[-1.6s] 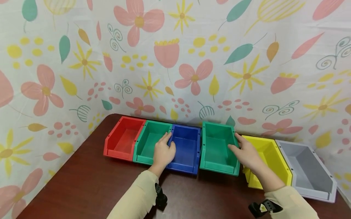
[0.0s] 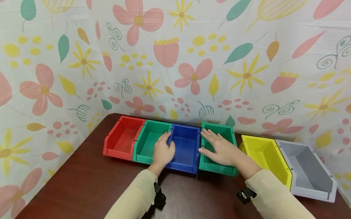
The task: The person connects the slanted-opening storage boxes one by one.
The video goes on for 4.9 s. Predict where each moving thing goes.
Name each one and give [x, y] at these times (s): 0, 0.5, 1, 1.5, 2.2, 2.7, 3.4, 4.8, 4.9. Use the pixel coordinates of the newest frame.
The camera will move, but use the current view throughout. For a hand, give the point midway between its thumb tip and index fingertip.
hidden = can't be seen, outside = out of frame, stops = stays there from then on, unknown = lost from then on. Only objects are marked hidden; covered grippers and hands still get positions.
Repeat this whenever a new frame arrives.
red storage box: [124, 139] [124, 139] [124, 139] [124, 139] [123, 139] [118, 138] [110, 137] stops
green storage box: [151, 143] [151, 143] [151, 143] [151, 143] [151, 143] [146, 142] [137, 141] stops
blue storage box: [183, 149] [183, 149] [183, 149] [183, 149] [183, 149] [177, 148] [168, 147] [167, 144] [167, 144]
green storage box: [218, 149] [217, 152] [216, 154] [216, 155] [215, 155] [209, 153] [199, 152] stops
yellow storage box: [265, 162] [265, 162] [265, 162] [265, 162] [265, 162] [265, 162] [265, 162] [249, 161] [248, 160]
left hand: [178, 136] [178, 136] [178, 137] [178, 137] [177, 136] [172, 134] [163, 134] [193, 141] [193, 140]
right hand: [205, 142] [205, 144] [204, 148] [205, 149] [236, 145] [257, 148] [269, 150] [273, 153] [273, 152]

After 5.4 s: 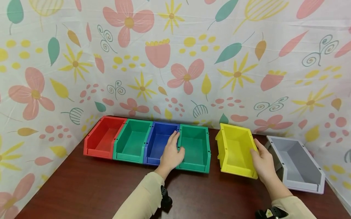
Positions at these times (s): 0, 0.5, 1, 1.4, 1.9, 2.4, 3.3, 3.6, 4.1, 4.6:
yellow storage box: [237, 151] [233, 147] [231, 145] stops
right hand: [260, 143] [256, 139] [253, 137] [252, 137] [251, 134] [248, 134] [218, 135] [217, 134] [216, 135] [216, 137]

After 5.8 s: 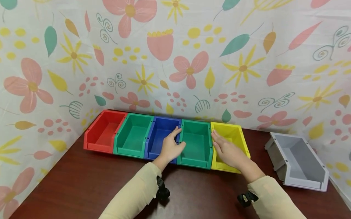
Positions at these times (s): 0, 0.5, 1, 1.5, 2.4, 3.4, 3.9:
yellow storage box: [229, 147] [229, 148] [230, 149] [218, 147] stops
gray storage box: [298, 161] [298, 161] [298, 161] [298, 161] [298, 161] [284, 155] [263, 146]
left hand: [188, 135] [189, 135] [189, 135] [181, 133] [206, 135] [209, 138] [209, 137]
right hand: [217, 138] [217, 139] [219, 139] [244, 137] [297, 141] [304, 155] [280, 146]

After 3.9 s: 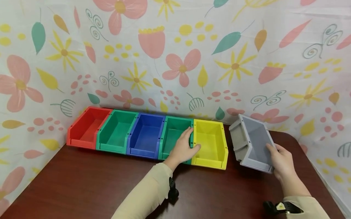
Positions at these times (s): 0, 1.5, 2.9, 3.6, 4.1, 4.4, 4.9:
gray storage box: [254, 144] [247, 142] [248, 142] [248, 143] [245, 145] [244, 146] [243, 148]
right hand: [271, 143] [267, 140] [236, 128] [234, 129] [232, 132] [231, 133] [229, 135]

